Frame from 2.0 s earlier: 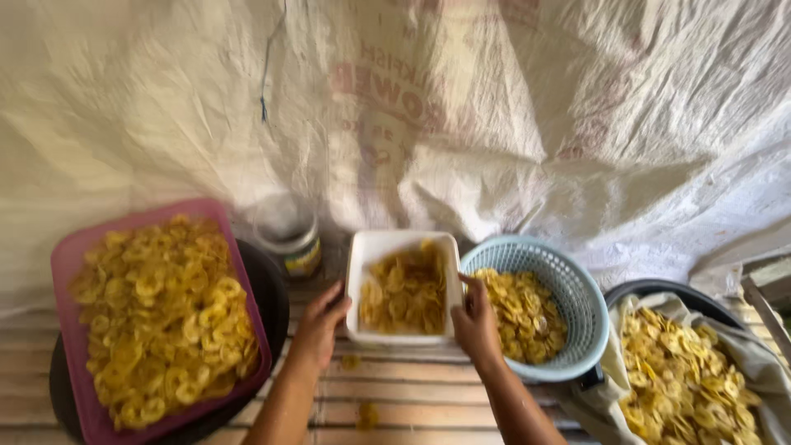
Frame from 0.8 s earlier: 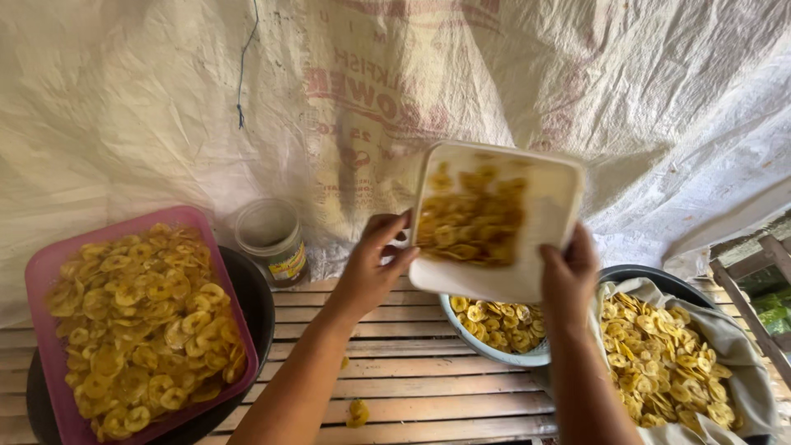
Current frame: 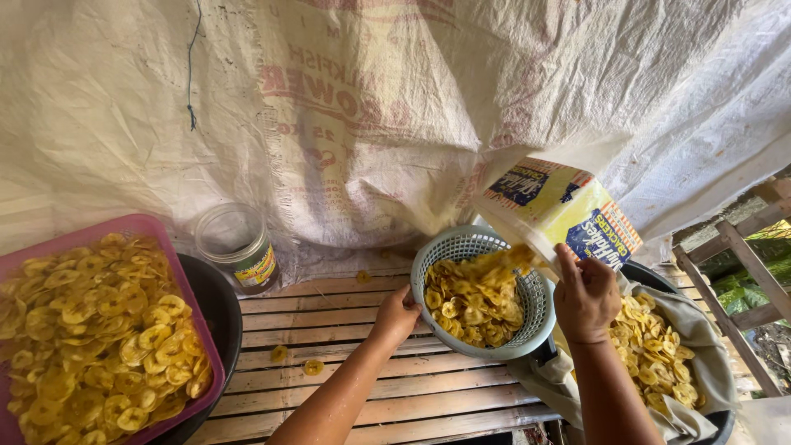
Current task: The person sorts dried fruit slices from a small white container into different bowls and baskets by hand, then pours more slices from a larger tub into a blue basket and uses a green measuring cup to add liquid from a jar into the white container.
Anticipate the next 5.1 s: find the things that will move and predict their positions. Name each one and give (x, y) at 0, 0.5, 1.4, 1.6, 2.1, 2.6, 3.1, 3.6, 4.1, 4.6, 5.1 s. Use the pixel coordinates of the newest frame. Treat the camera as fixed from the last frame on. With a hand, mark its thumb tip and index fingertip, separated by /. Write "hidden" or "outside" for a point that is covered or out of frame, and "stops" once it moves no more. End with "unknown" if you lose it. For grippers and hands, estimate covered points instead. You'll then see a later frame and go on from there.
white square plastic container: (556, 220) (541, 242) (553, 249) (552, 245) (443, 245) (337, 293) (337, 289) stops
left hand: (420, 307)/(422, 293) (422, 302)/(425, 284) (427, 303)/(426, 291) (424, 304)/(422, 288) (331, 263)/(332, 237) (289, 308)/(280, 288) stops
right hand: (576, 261)/(561, 246) (556, 288)/(545, 280) (581, 292)/(564, 280) (584, 295)/(569, 276) (486, 277)/(510, 242) (542, 271)/(556, 254) (631, 334)/(659, 353) (616, 340)/(649, 345) (625, 343)/(658, 361) (567, 369)/(601, 333) (569, 367)/(598, 331)

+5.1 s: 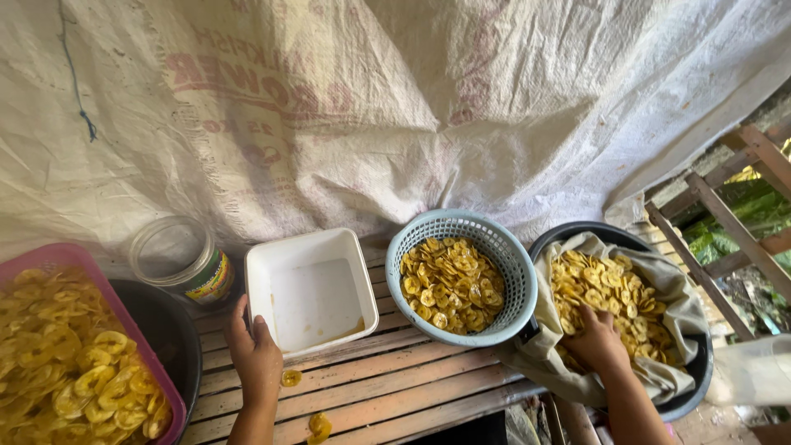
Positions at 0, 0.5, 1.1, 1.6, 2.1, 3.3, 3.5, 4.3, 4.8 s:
black cloth-lined basin of banana chips: (617, 319) (617, 319) (617, 319) (617, 319) (617, 319) (617, 319) (617, 319) (612, 310) (601, 282)
handful of banana chips: hidden hidden (632, 292) (325, 263) (314, 312) stops
right hand: (555, 342)/(580, 302) (571, 342)/(582, 309) (621, 275)/(628, 261) (315, 271)/(324, 248) (393, 243)/(379, 237) (560, 359)/(589, 321) (560, 364)/(592, 326) (551, 324)/(577, 288) (553, 318)/(574, 281)

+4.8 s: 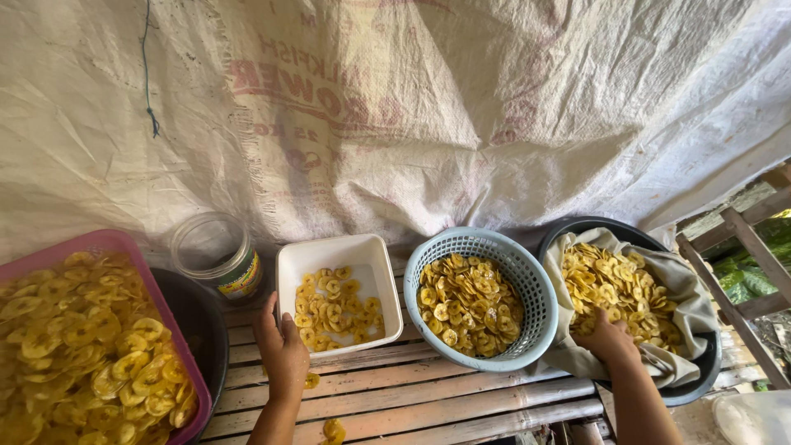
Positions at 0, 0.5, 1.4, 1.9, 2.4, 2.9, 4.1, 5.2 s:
clear jar with yellow-green label: (218, 256) (218, 256) (218, 256) (218, 256) (218, 256) (218, 256) (251, 241) (260, 257)
handful of banana chips: hidden hidden (651, 312) (521, 250) (340, 297) hidden hidden hidden
left hand: (286, 316)/(275, 296) (286, 315)/(276, 295) (288, 317)/(277, 297) (286, 318)/(276, 297) (293, 316)/(279, 295) (190, 228)/(164, 213) (242, 240)/(244, 225) (232, 235)/(232, 233)
right hand: (570, 340)/(593, 304) (565, 342)/(584, 306) (655, 287)/(646, 290) (528, 234)/(515, 230) (329, 290)/(347, 247) (318, 276)/(332, 263) (264, 272)/(274, 268) (375, 275)/(376, 275)

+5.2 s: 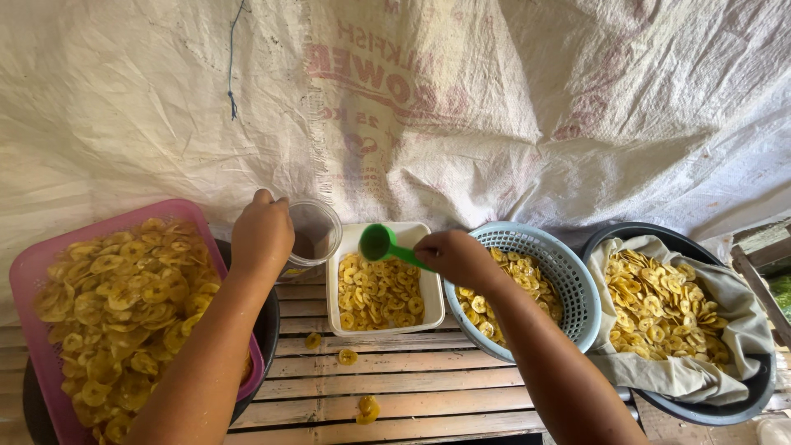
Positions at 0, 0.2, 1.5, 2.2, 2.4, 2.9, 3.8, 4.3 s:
green measuring scoop: (386, 246) (392, 250) (316, 231) (316, 229) (344, 225) (393, 247) (312, 239) (383, 238)
right hand: (418, 260)/(419, 261) (424, 278)/(427, 274) (344, 234)/(335, 228) (345, 226)/(341, 230) (391, 222)/(384, 224) (426, 268)/(419, 258) (329, 231)/(325, 227) (427, 245)/(421, 236)

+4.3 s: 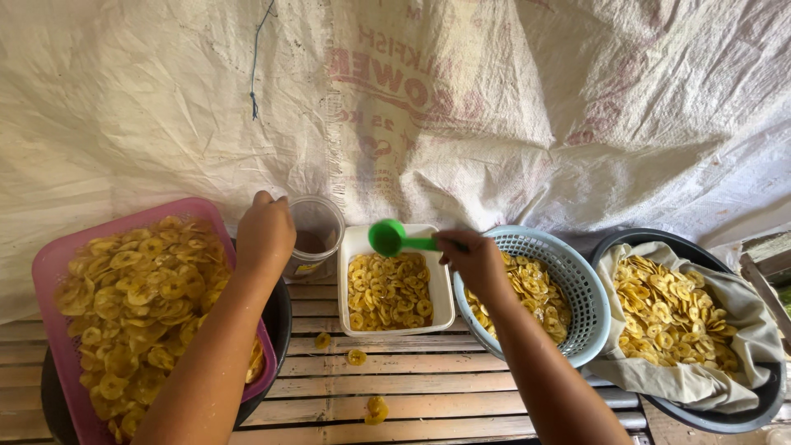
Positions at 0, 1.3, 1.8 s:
clear jar with yellow-green label: (313, 234) (285, 240) (285, 240)
green measuring scoop: (395, 239) (292, 229) (292, 229)
left hand: (285, 210)/(286, 205) (343, 287)/(335, 276) (339, 294)/(329, 282)
right hand: (440, 246)/(433, 237) (434, 303)/(449, 272) (452, 296)/(456, 258)

